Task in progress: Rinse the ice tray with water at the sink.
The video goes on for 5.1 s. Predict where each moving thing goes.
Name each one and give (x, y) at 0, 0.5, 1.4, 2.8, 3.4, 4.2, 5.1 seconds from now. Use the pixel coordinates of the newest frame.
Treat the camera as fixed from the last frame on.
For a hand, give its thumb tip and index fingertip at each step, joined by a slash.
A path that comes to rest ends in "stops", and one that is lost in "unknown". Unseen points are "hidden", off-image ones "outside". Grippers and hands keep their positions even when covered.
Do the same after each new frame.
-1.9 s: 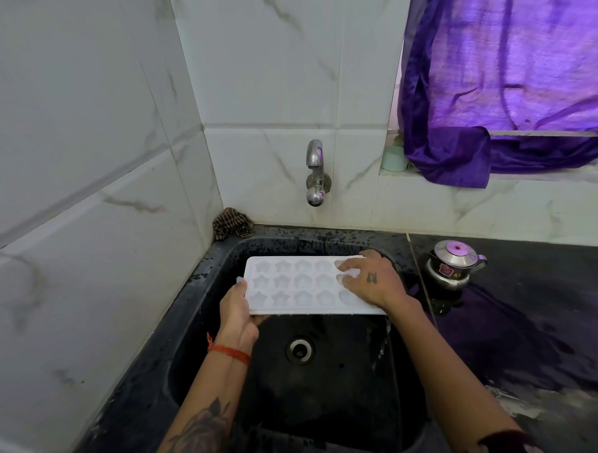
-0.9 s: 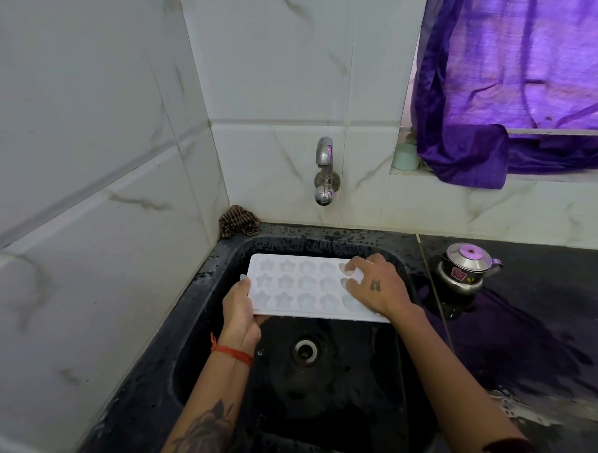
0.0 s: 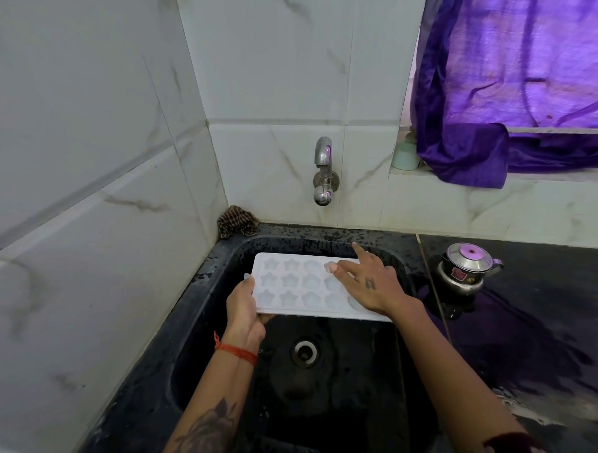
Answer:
white ice tray: (323, 285) (324, 286) (327, 286) (329, 283) (335, 286) (336, 289) (344, 291)
left hand: (254, 275)/(265, 274) (256, 275)/(265, 275) (258, 274)/(272, 277) (260, 273)/(274, 275) (264, 274)/(276, 273) (266, 275)/(279, 276) (273, 274)/(287, 275)
right hand: (330, 265)/(328, 267) (323, 279)/(324, 272) (307, 283)/(310, 272) (310, 275)/(312, 260) (297, 280)/(297, 266) (298, 283)/(304, 271) (283, 283)/(289, 268)

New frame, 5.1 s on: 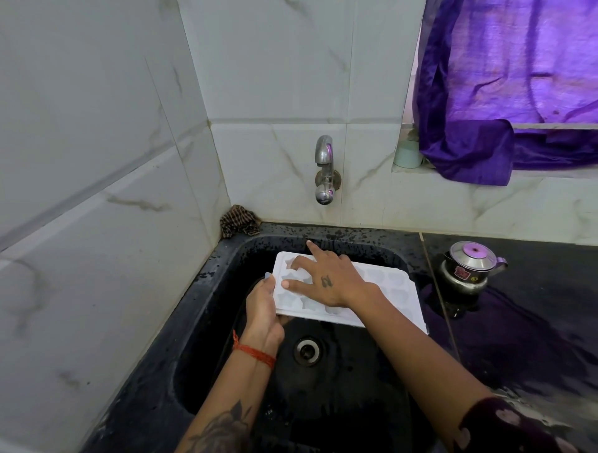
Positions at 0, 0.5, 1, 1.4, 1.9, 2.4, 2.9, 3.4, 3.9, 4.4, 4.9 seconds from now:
white ice tray: (345, 290) (347, 291) (328, 280) (319, 277) (320, 281) (318, 281) (319, 281) (321, 281) stops
left hand: (274, 273)/(287, 274) (276, 276)/(289, 276) (259, 273)/(269, 273) (251, 273)/(263, 274) (254, 274)/(262, 276) (252, 274)/(261, 277) (253, 276)/(263, 278) (254, 275)/(266, 280) (256, 276)/(266, 279) stops
right hand: (284, 282)/(290, 267) (287, 283)/(289, 268) (334, 270)/(337, 249) (357, 282)/(367, 272) (359, 285)/(368, 288) (358, 285)/(360, 281) (359, 285)/(363, 279) (361, 286)/(370, 274) (347, 288)/(345, 280) (347, 290)/(344, 279) (349, 290)/(355, 285)

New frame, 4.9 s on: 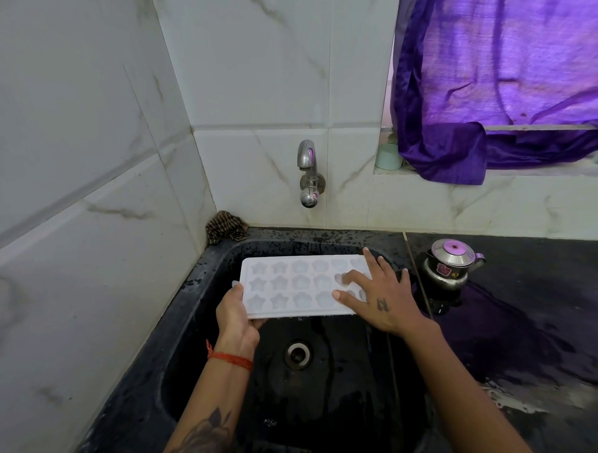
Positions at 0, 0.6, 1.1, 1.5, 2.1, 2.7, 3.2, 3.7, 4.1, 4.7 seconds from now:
white ice tray: (311, 284) (315, 285) (315, 285) (317, 286) (321, 286) (323, 288) (324, 288) (324, 289) (325, 288) (331, 292)
left hand: (246, 281)/(253, 284) (247, 279)/(258, 282) (249, 280)/(258, 283) (249, 280)/(258, 283) (252, 279)/(262, 282) (254, 279)/(264, 281) (253, 280)/(265, 282) (254, 281)/(265, 283) (254, 279)/(265, 280) (259, 280)/(273, 282)
right hand: (335, 291)/(341, 285) (316, 292)/(316, 283) (319, 292)/(324, 285) (320, 295)/(320, 289) (311, 289)/(306, 274) (303, 294)/(303, 288) (302, 293)/(304, 285) (306, 298)/(311, 292) (289, 294)/(290, 280) (293, 298)/(295, 292)

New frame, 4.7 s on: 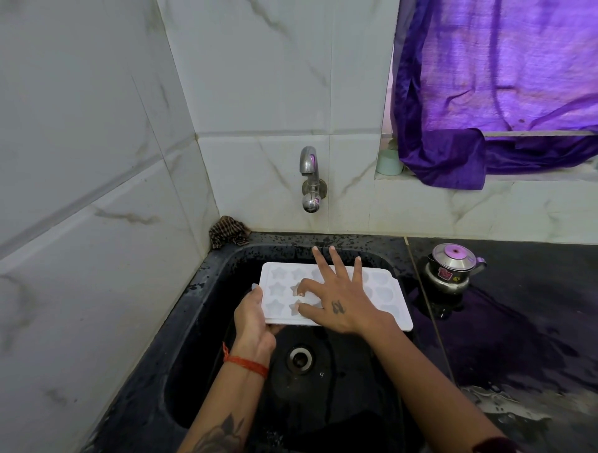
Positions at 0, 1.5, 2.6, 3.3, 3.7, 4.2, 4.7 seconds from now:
white ice tray: (333, 295) (334, 299) (322, 293) (306, 285) stops
left hand: (262, 284)/(276, 285) (264, 291)/(273, 289) (254, 286)/(266, 287) (240, 283)/(249, 286) stops
right hand: (296, 301)/(297, 295) (278, 306)/(269, 296) (305, 298)/(302, 281) (352, 297)/(360, 296) (353, 300)/(355, 306) (353, 299)/(348, 299) (353, 297)/(351, 297)

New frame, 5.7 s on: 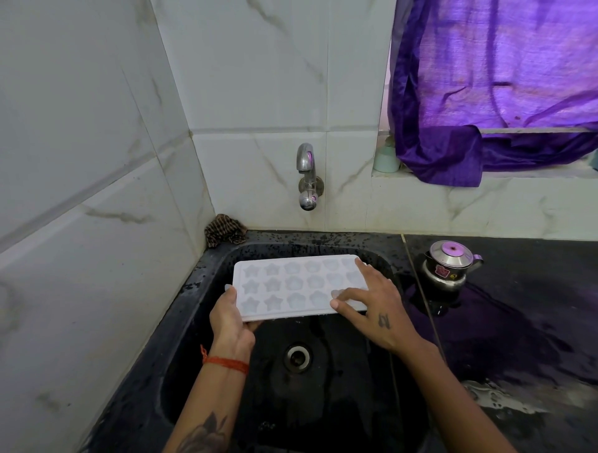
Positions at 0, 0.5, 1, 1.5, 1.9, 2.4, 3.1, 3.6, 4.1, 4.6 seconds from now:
white ice tray: (305, 285) (306, 286) (307, 287) (309, 287) (309, 287) (312, 289) (314, 292) (316, 293) stops
left hand: (237, 282)/(247, 286) (240, 282)/(248, 285) (240, 283)/(249, 286) (243, 282)/(252, 285) (243, 282)/(253, 285) (245, 285)/(254, 287) (246, 285)/(257, 289) (247, 286)/(258, 288) stops
right hand: (337, 302)/(332, 304) (339, 303)/(330, 301) (334, 299)/(333, 293) (320, 308)/(319, 308) (320, 306)/(316, 301) (323, 309)/(326, 304) (300, 317)/(300, 311) (300, 318)/(296, 308) (292, 310)/(297, 295) (282, 321)/(280, 310)

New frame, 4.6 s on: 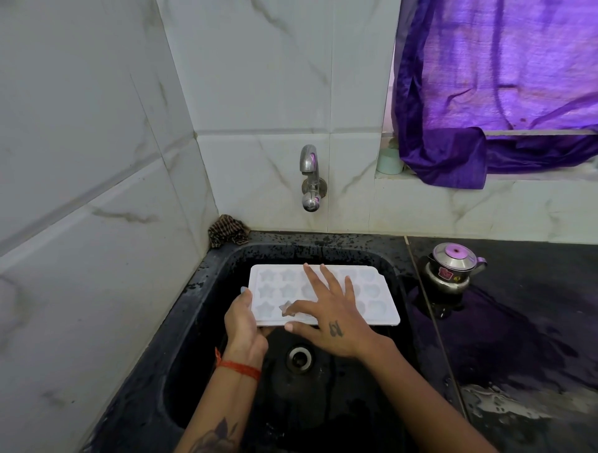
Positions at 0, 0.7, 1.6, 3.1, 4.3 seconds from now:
right hand: (283, 321)/(282, 310) (282, 326)/(287, 316) (269, 324)/(264, 312) (343, 282)/(365, 260) (310, 316)/(297, 286)

